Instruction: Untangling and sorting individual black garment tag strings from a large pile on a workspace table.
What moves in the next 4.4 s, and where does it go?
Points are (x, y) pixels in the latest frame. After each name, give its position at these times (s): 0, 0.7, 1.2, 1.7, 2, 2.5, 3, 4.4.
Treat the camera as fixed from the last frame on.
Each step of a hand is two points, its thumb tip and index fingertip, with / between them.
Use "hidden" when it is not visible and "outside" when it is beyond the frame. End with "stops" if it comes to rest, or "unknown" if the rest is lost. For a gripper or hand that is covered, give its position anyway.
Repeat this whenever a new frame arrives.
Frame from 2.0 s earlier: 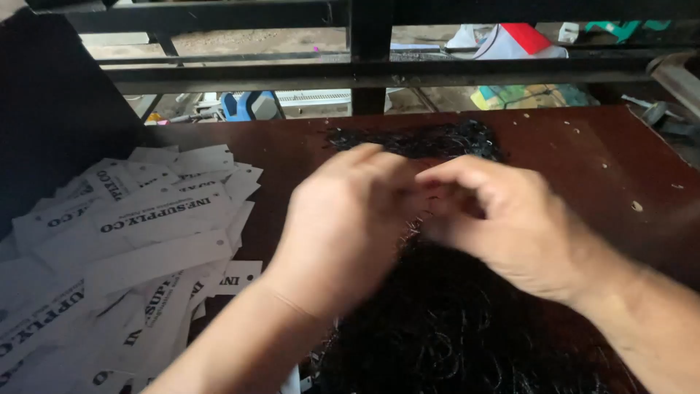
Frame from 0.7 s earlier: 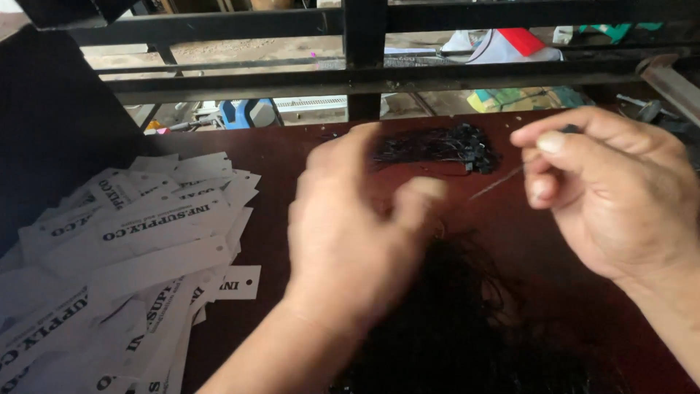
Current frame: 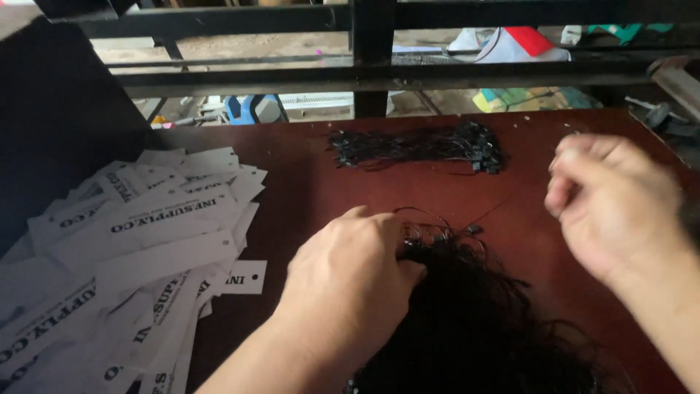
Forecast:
black tag string: (514, 197) (532, 215) (519, 210) (473, 185) (467, 178) (419, 170) (410, 142) hidden
left hand: (417, 273)/(386, 259) (411, 356)/(392, 367) (453, 324)/(420, 294) (509, 225)/(505, 207) (386, 159)/(407, 156) (323, 177)/(338, 169) (333, 149)/(339, 149) (392, 253)/(390, 242)
right hand: (559, 162)/(568, 150) (579, 159)/(587, 154) (553, 167)/(554, 163) (495, 132)/(499, 122) (525, 148)/(527, 138) (505, 180)/(502, 175) (489, 142)/(484, 142) (456, 238)/(462, 239)

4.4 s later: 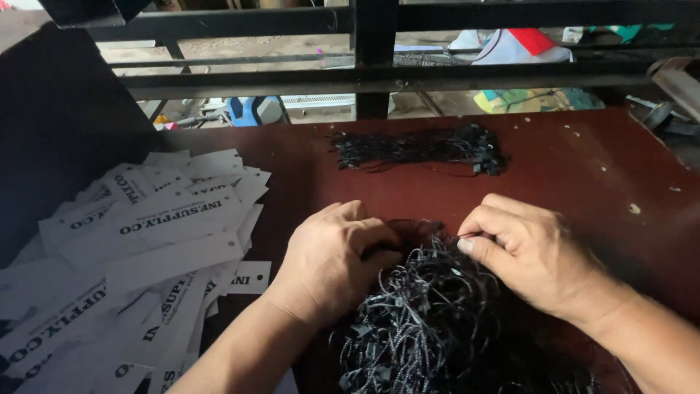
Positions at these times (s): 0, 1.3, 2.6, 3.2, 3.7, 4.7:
black tag string: (448, 238) (476, 233) (494, 183) (482, 201) (471, 225) (434, 208)
left hand: (398, 257)/(396, 245) (390, 241)/(384, 246) (464, 198)/(455, 211) (478, 186)/(466, 216) (460, 208)/(459, 235) (342, 212)/(346, 220)
right hand: (461, 242)/(467, 243) (504, 233)/(498, 221) (538, 161)/(531, 149) (483, 214)/(446, 181) (471, 230)/(449, 229) (527, 206)/(521, 193)

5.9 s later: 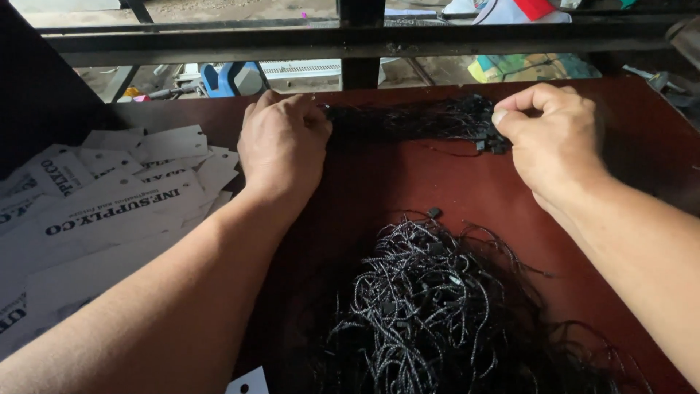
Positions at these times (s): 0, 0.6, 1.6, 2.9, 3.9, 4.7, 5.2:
black tag string: hidden hidden (474, 224) (475, 210) (486, 198) (543, 175) (425, 152)
left hand: (320, 124)/(324, 127) (319, 164)/(326, 162) (385, 226)/(366, 244) (404, 210)/(397, 219) (417, 210)/(427, 220) (539, 232)/(508, 264) (325, 162)/(317, 170)
right hand: (500, 117)/(498, 115) (511, 160)/(496, 151) (495, 217)/(474, 220) (499, 201)/(481, 198) (529, 173)/(510, 177) (575, 117)/(566, 130) (532, 147)/(529, 157)

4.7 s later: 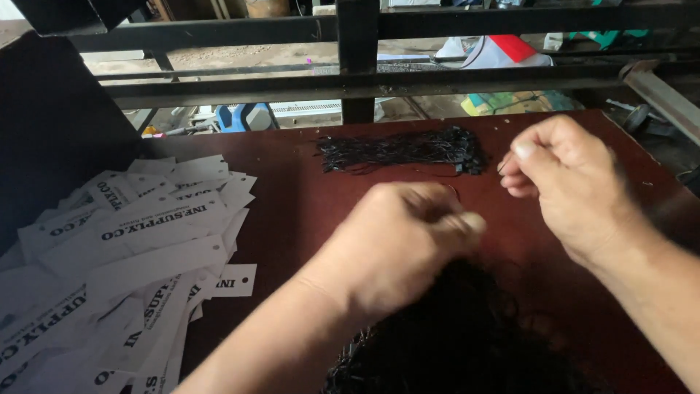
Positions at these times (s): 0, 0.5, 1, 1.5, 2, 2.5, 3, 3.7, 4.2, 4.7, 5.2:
black tag string: (492, 186) (407, 175) (400, 142) hidden hidden hidden hidden hidden hidden hidden hidden
black tag string: hidden hidden hidden hidden (432, 239) (447, 243) (444, 213) (453, 210) (410, 182) (398, 146) hidden
left hand: (482, 225)/(459, 249) (324, 184)/(318, 191) (326, 148)/(326, 147) (307, 150)/(318, 140) (376, 243)/(365, 247) (368, 219)/(362, 231) (431, 208)/(433, 211) (448, 225)/(436, 167) (326, 192)/(330, 204) (318, 157)/(323, 162) (310, 166)/(309, 166)
right hand: (521, 143)/(515, 153) (496, 169)/(494, 177) (475, 138)/(472, 139) (485, 133)/(478, 126) (440, 243)/(433, 243) (462, 236)/(444, 239) (459, 237)/(464, 249) (471, 215)/(459, 201) (500, 187)/(496, 172) (480, 142)/(473, 141) (493, 156)/(489, 147)

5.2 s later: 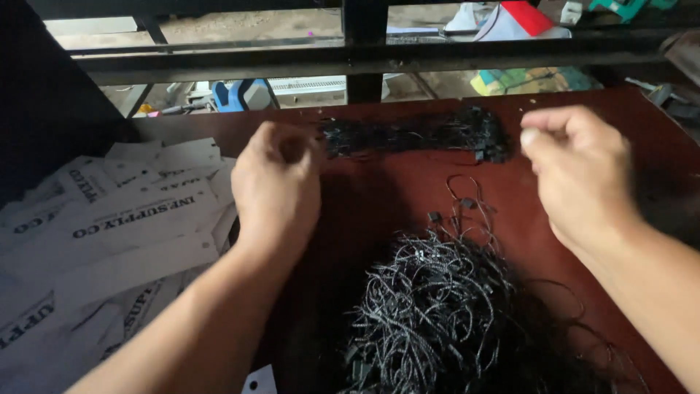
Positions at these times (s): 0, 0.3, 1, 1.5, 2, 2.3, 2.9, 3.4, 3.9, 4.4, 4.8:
black tag string: hidden (479, 240) (552, 210) (483, 184) (475, 127) (474, 148) (422, 145) (414, 125) hidden hidden hidden
left hand: (312, 144)/(310, 144) (406, 237)/(396, 236) (453, 226)/(453, 250) (429, 228)/(418, 192) (378, 182)/(405, 161) (457, 139)/(457, 167) (351, 141)/(335, 150) (356, 134)/(346, 123) (363, 163)/(348, 187) (389, 228)/(371, 232) (390, 239)/(383, 235)
right hand: (529, 134)/(524, 123) (484, 245)/(487, 246) (559, 154)/(566, 157) (523, 177)/(512, 165) (562, 113)/(556, 115) (443, 185)/(444, 184) (495, 142)/(492, 148) (482, 127)/(476, 110) (469, 249)/(450, 221) (476, 229)/(471, 231) (478, 236)/(455, 224)

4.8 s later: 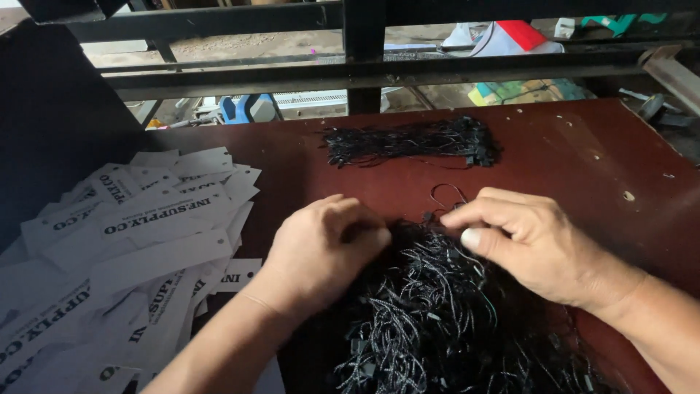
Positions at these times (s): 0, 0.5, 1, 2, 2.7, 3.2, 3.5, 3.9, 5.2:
black tag string: hidden hidden hidden (477, 237) (464, 205) (445, 218) (456, 215) (453, 208) (440, 200)
left hand: (386, 238)/(381, 236) (398, 281)/(385, 270) (389, 249)/(397, 244) (406, 258)/(409, 245) (465, 233)/(475, 199) (452, 222)/(430, 251) (442, 217)/(433, 243) (402, 218)/(396, 239) (407, 188)/(405, 209)
right hand: (465, 235)/(445, 226) (475, 254)/(478, 268) (437, 253)/(425, 247) (485, 241)/(461, 223) (463, 214)/(463, 190) (457, 219)/(441, 210) (470, 203)/(463, 219) (499, 186)/(481, 181) (472, 191)/(457, 193)

